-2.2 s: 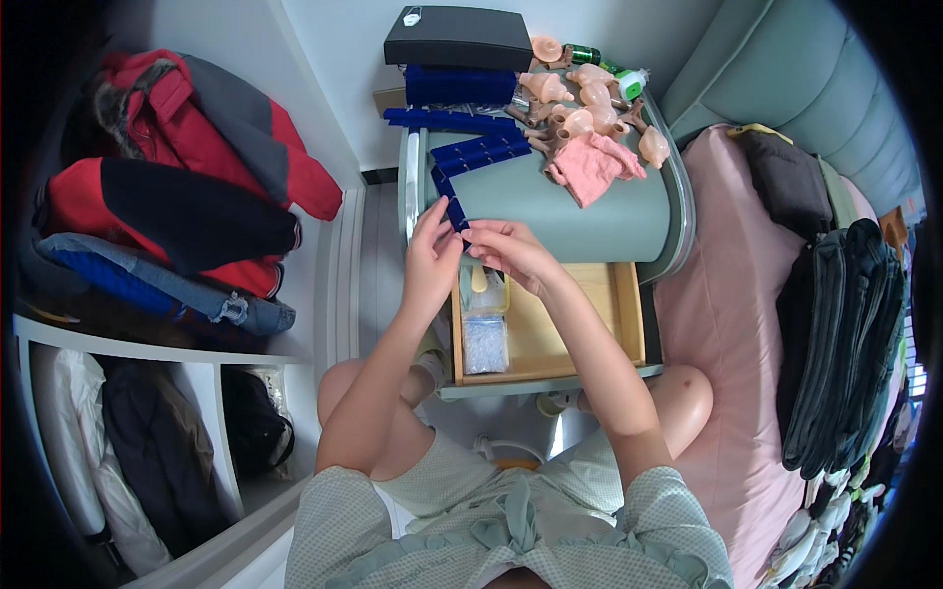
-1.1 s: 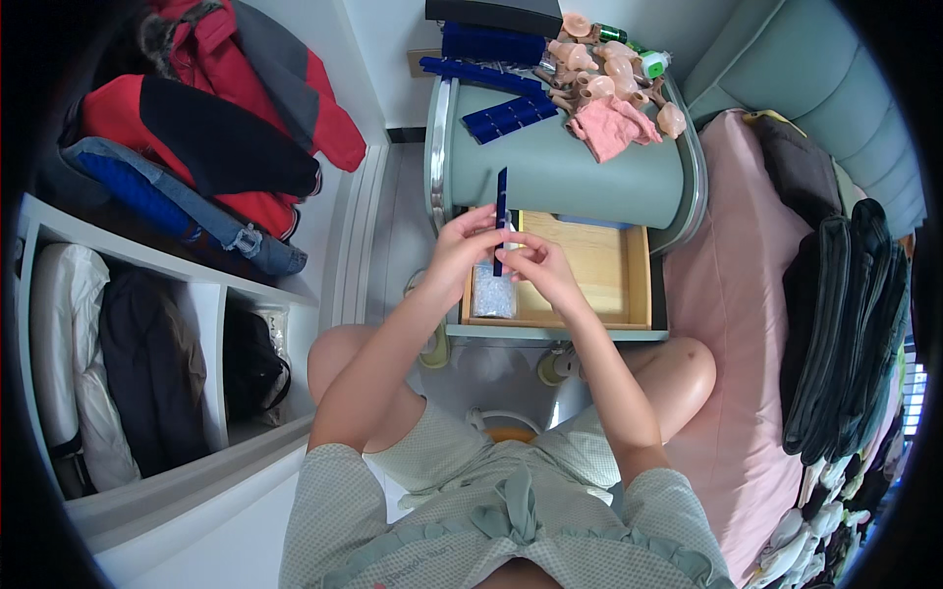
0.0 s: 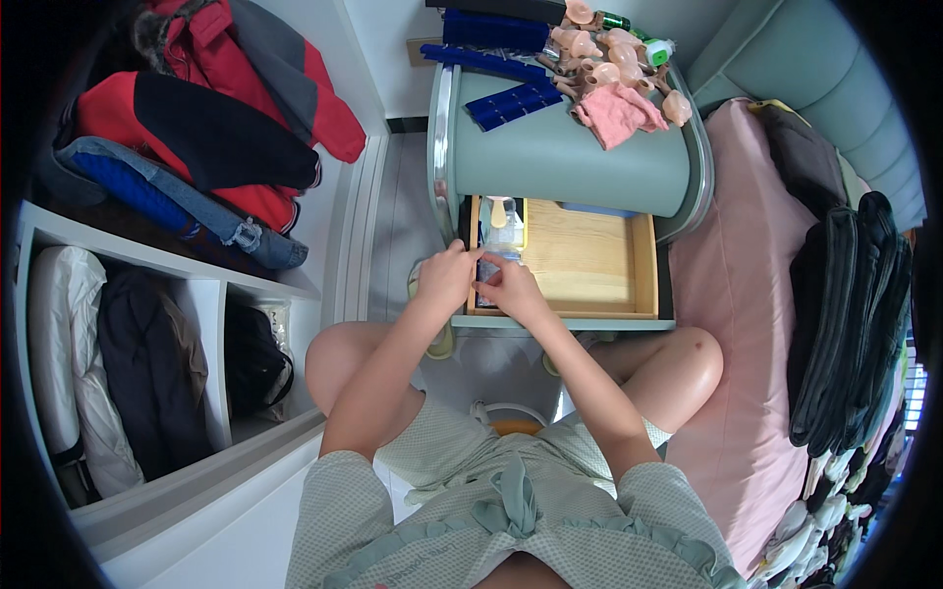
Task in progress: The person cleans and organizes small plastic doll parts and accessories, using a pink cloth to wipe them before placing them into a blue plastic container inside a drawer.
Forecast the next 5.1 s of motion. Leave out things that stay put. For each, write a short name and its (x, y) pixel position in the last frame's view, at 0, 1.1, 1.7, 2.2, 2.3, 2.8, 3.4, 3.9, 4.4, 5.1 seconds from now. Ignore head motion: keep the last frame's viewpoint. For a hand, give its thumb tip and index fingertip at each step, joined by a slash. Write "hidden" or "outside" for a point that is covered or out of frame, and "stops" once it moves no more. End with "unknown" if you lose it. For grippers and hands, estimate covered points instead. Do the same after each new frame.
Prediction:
short blue slotted divider: (519, 110) (519, 110) (519, 110) (526, 109) (525, 110) (533, 145) (489, 262) (480, 263) stops
left hand: (466, 270)/(480, 251) (484, 132)/(486, 119) (486, 115)/(486, 99) (495, 107)/(491, 103) (493, 107)/(489, 103) (514, 172)/(512, 163) (490, 226)/(492, 207) (485, 234)/(487, 217) (482, 241)/(488, 220) (480, 248)/(490, 226)
right hand: (478, 285)/(481, 259) (511, 174)/(504, 155) (499, 141)/(511, 115) (497, 140)/(508, 113) (500, 133)/(509, 111) (524, 152)/(531, 138) (490, 268)/(489, 253) (478, 264)/(483, 252) (481, 270)/(486, 250) (483, 279)/(487, 264)

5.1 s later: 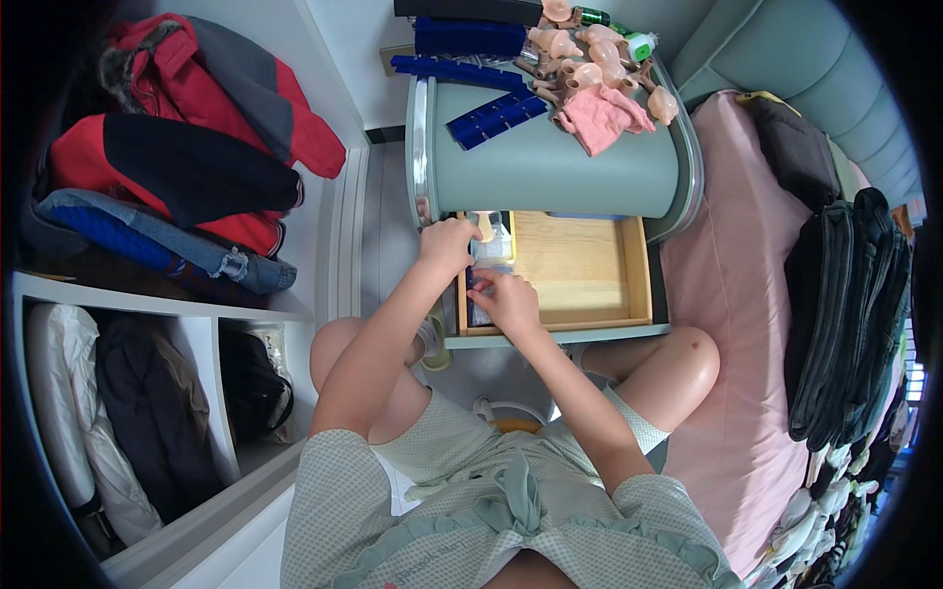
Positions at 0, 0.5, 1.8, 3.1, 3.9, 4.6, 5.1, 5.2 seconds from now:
short blue slotted divider: (495, 118) (495, 118) (501, 118) (519, 206) (487, 275) stops
left hand: (468, 262)/(478, 238) (474, 259)/(485, 242) (488, 134)/(492, 120) (519, 230)/(511, 217) (485, 283)/(476, 272) (479, 284)/(480, 260) (487, 204)/(493, 196) (490, 192)/(496, 185)
right hand: (474, 294)/(477, 277) (478, 285)/(477, 274) (510, 139)/(510, 118) (530, 217)/(529, 197) (496, 280)/(491, 268) (496, 277)/(493, 268) (502, 241)/(498, 234) (504, 224)/(501, 217)

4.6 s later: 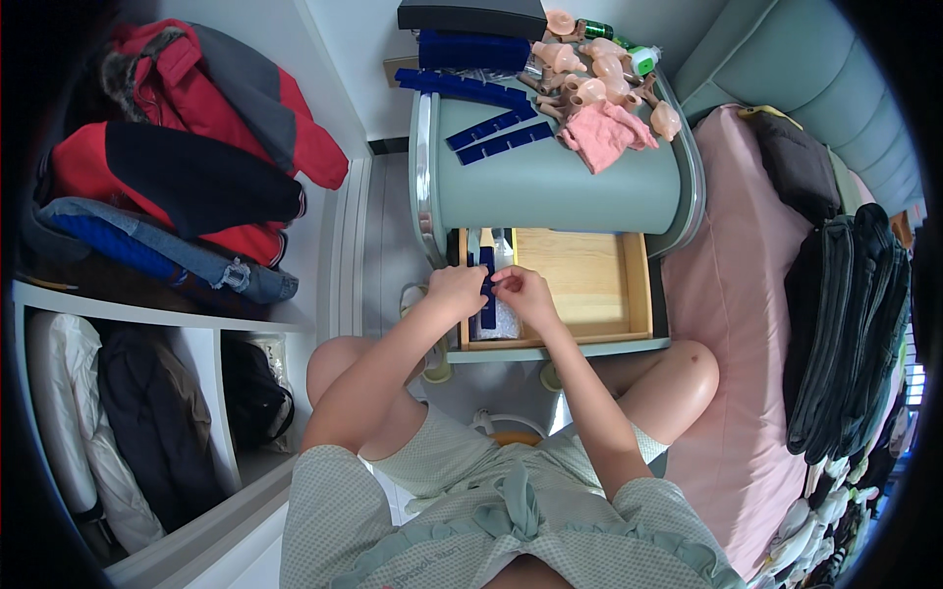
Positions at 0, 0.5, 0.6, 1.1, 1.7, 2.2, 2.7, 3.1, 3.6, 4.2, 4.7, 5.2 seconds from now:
short blue slotted divider: (504, 143) (504, 143) (504, 143) (504, 143) (521, 154) (524, 159) (528, 175) (514, 235) (494, 284) (490, 286) stops
left hand: (482, 299)/(483, 275) (491, 222)/(497, 214) (495, 210)/(500, 203) (486, 170)/(495, 155) (493, 174)/(503, 146) (501, 184)/(501, 158) (514, 198)/(529, 186) (505, 242)/(504, 249) (475, 280)/(473, 280) (474, 295)/(478, 286) (476, 297)/(478, 285) (473, 239)/(476, 243)
right hand: (498, 292)/(496, 283) (505, 258)/(502, 251) (508, 242)/(504, 234) (519, 182)/(524, 152) (515, 181)/(519, 149) (517, 188)/(527, 148) (529, 177)/(523, 166) (520, 232)/(515, 231) (504, 283)/(502, 274) (498, 287)/(498, 264) (495, 287)/(498, 262) (501, 273)/(503, 253)

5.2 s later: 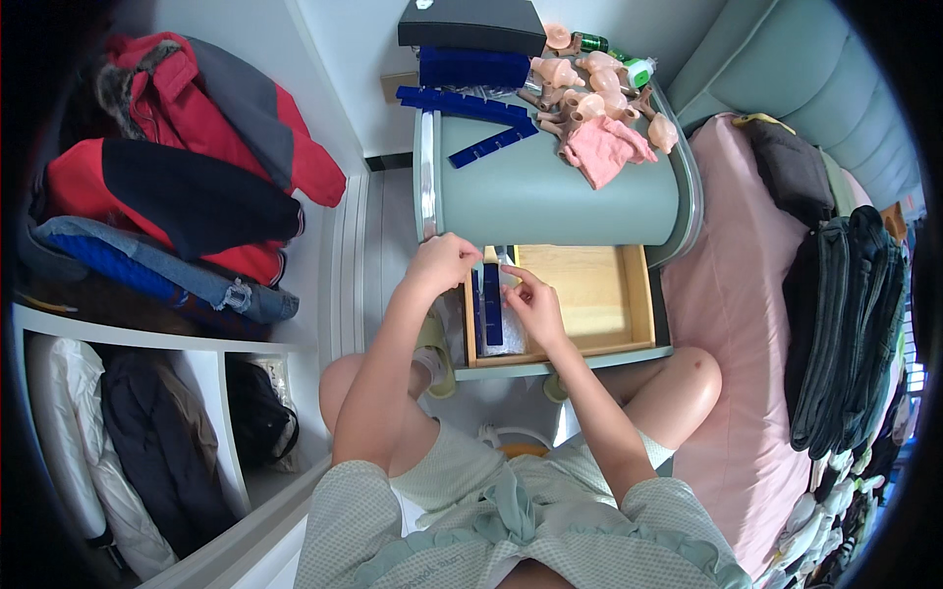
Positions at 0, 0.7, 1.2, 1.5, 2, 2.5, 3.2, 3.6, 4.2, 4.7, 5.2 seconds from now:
short blue slotted divider: (494, 144) (494, 144) (491, 146) (490, 150) (495, 154) (535, 179) (537, 263) (525, 297) (495, 303) stops
left hand: (475, 256)/(478, 260) (451, 177)/(447, 162) (459, 171)/(451, 155) (458, 176)/(448, 162) (460, 175)/(455, 169) (513, 226)/(500, 230) (539, 275)/(530, 279) (530, 299)/(512, 309) (488, 298)/(484, 295) (490, 308)/(479, 296) (489, 320)/(477, 303)
right hand: (504, 289)/(505, 269) (500, 219)/(492, 196) (493, 198)/(495, 166) (496, 201)/(496, 167) (498, 207)/(501, 172) (537, 195)/(534, 185) (547, 272)/(543, 269) (534, 306)/(531, 300) (505, 309)/(504, 306) stops

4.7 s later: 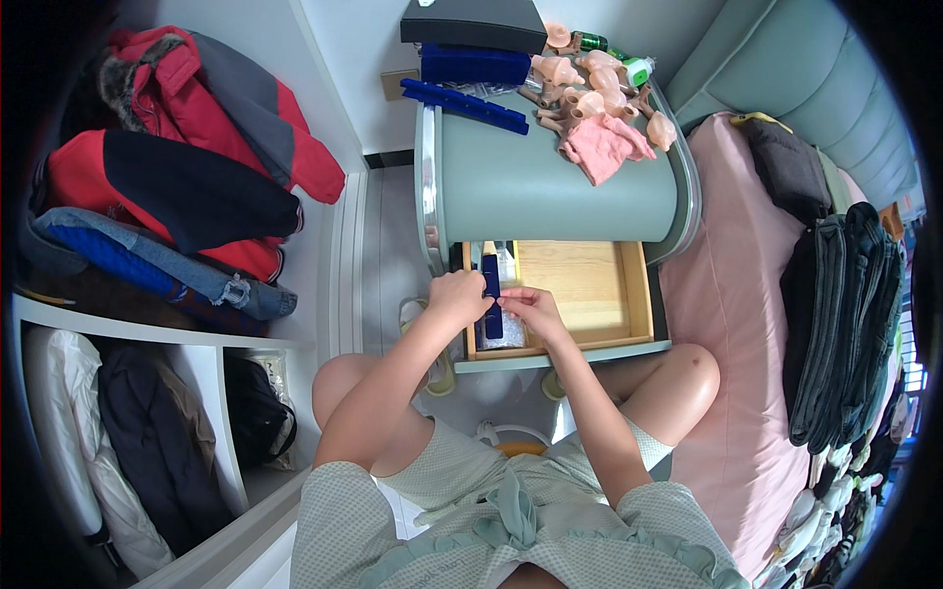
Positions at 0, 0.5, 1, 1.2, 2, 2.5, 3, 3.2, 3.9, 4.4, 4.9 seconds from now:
long blue slotted divider: (466, 107) (466, 107) (466, 107) (466, 107) (466, 107) (466, 107) (464, 104) (469, 108) (491, 130) (499, 171) (548, 256)
left hand: (489, 304)/(479, 291) (488, 315)/(477, 299) (492, 310)/(481, 297) (493, 299)/(484, 286) (492, 181)/(490, 173) (499, 148)/(481, 117) (500, 148)/(489, 126) (500, 153)/(491, 130) (493, 133)/(462, 104) (497, 164)/(471, 118) (548, 243)/(544, 195)
right hand: (501, 303)/(499, 296) (500, 305)/(501, 295) (497, 305)/(500, 290) (498, 303)/(500, 288) (517, 183)/(512, 169) (512, 155)/(515, 126) (509, 141)/(511, 119) (511, 134)/(514, 123) (515, 150)/(526, 140) (513, 218)/(522, 209) (550, 277)/(553, 268)

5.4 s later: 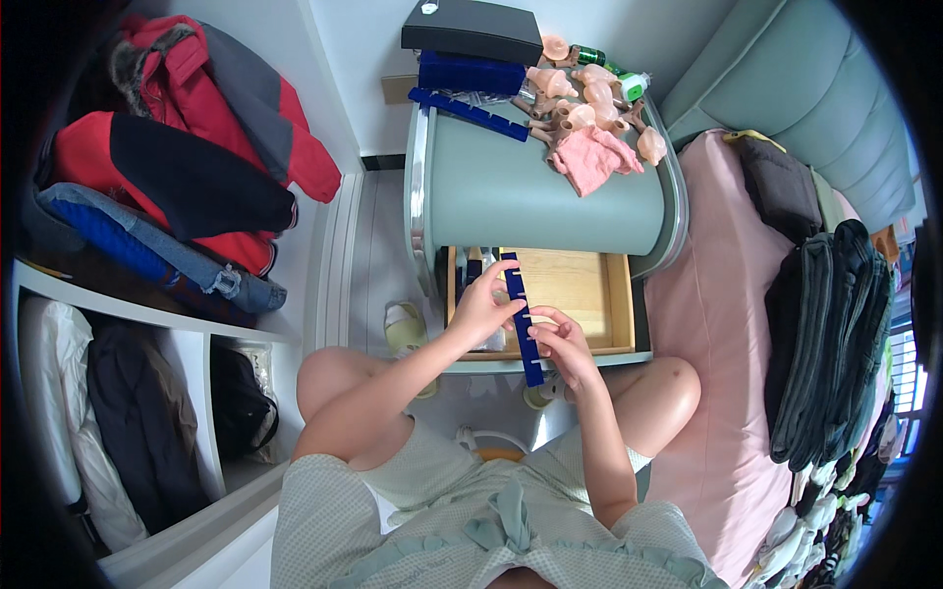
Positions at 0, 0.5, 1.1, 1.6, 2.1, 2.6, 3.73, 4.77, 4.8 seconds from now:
long blue slotted divider: (522, 318) (494, 306) (476, 296) stops
long blue slotted divider: (469, 113) (469, 113) (469, 113) (469, 113) (469, 113) (469, 113) (462, 121) (465, 160) (466, 163)
long blue slotted divider: hidden hidden hidden hidden hidden hidden (464, 117) (477, 135) (477, 135)
left hand: (522, 303)/(518, 266) (461, 289)/(459, 253) (461, 306)/(459, 280) (465, 311)/(464, 278) (467, 314)/(471, 277) (471, 239)/(475, 212) (494, 174)/(484, 137) (477, 162)/(480, 165) (478, 164)/(483, 170)
right hand: (532, 330)/(530, 312) (505, 319)/(501, 298) (484, 300)/(486, 282) (479, 308)/(480, 288) (478, 307)/(479, 288) (485, 268)/(481, 253) (497, 147)/(503, 135) (490, 202)/(491, 193) (490, 206)/(489, 197)

